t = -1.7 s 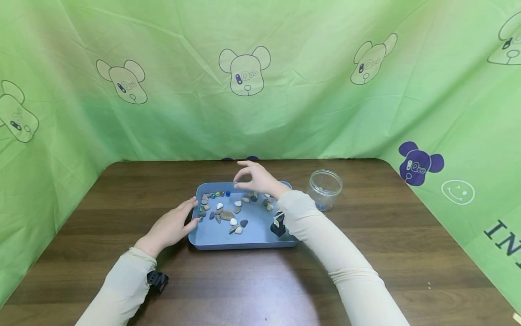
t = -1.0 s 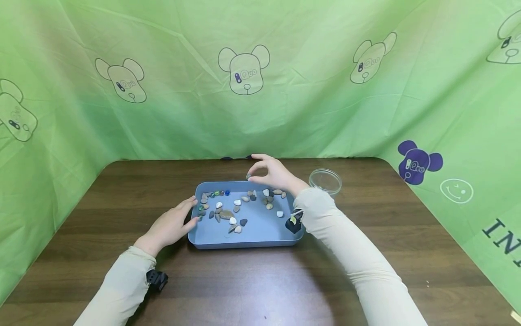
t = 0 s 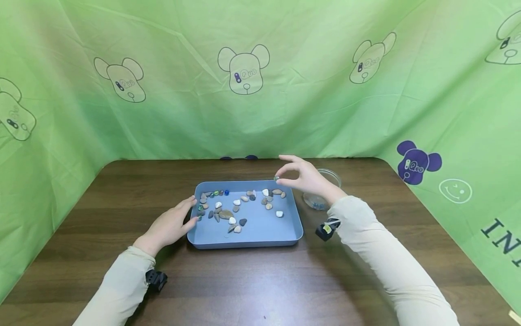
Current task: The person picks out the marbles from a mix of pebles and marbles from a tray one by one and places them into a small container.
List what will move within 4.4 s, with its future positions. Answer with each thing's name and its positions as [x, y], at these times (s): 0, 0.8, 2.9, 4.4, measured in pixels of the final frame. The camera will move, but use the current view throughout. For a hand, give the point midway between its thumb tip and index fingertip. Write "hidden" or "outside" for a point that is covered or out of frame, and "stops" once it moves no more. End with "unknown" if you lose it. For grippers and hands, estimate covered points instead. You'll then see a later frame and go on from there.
clear green glass marble: [276, 178] [304, 174] [323, 185] hidden
right hand: [291, 180] [319, 176] [342, 173] [291, 168]

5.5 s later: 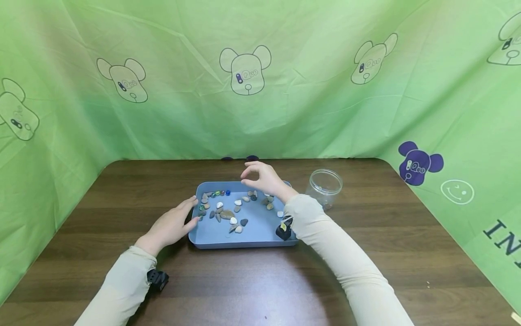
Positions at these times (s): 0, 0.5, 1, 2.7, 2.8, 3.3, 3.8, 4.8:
blue glass marble: [228, 193] [228, 193] [228, 193] [228, 193] [228, 192] [227, 188] [228, 184] [238, 178]
right hand: [256, 180] [247, 184] [244, 190] [241, 194] [241, 193] [240, 188] [242, 186] [251, 179]

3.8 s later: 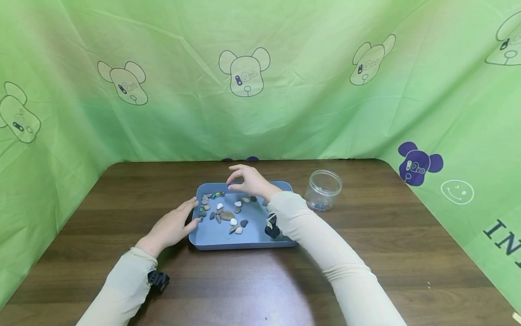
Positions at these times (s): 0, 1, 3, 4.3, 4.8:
blue glass marble: [228, 186] [237, 179] [263, 179] [287, 177] [300, 176]
right hand: [242, 187] [251, 181] [279, 180] [301, 178] [314, 177]

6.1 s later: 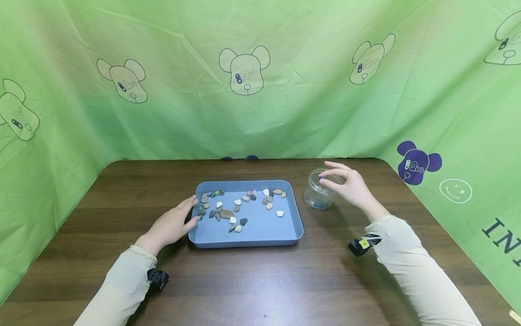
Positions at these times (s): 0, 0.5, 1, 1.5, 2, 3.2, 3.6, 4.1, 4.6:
blue glass marble: [321, 177] [326, 179] [329, 182] [330, 183] [322, 201] hidden hidden hidden hidden
right hand: [334, 179] [340, 181] [343, 182] [344, 183] [345, 183] [304, 171] [291, 170] [276, 170] [264, 171]

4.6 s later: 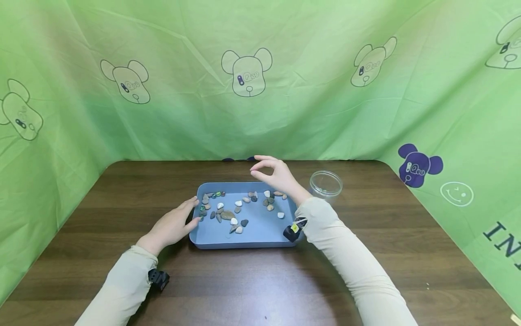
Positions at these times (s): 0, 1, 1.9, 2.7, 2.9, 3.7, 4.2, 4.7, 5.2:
right hand: [265, 172] [256, 175] [248, 182] [238, 191] [237, 192] [238, 196] [240, 193] [240, 191] [241, 189]

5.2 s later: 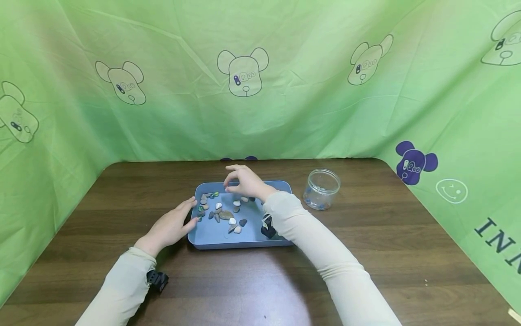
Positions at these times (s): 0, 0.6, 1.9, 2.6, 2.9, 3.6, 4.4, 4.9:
dark glass marble: [225, 187] hidden [236, 183] [241, 183] [244, 183] [252, 182] [264, 182] [270, 180]

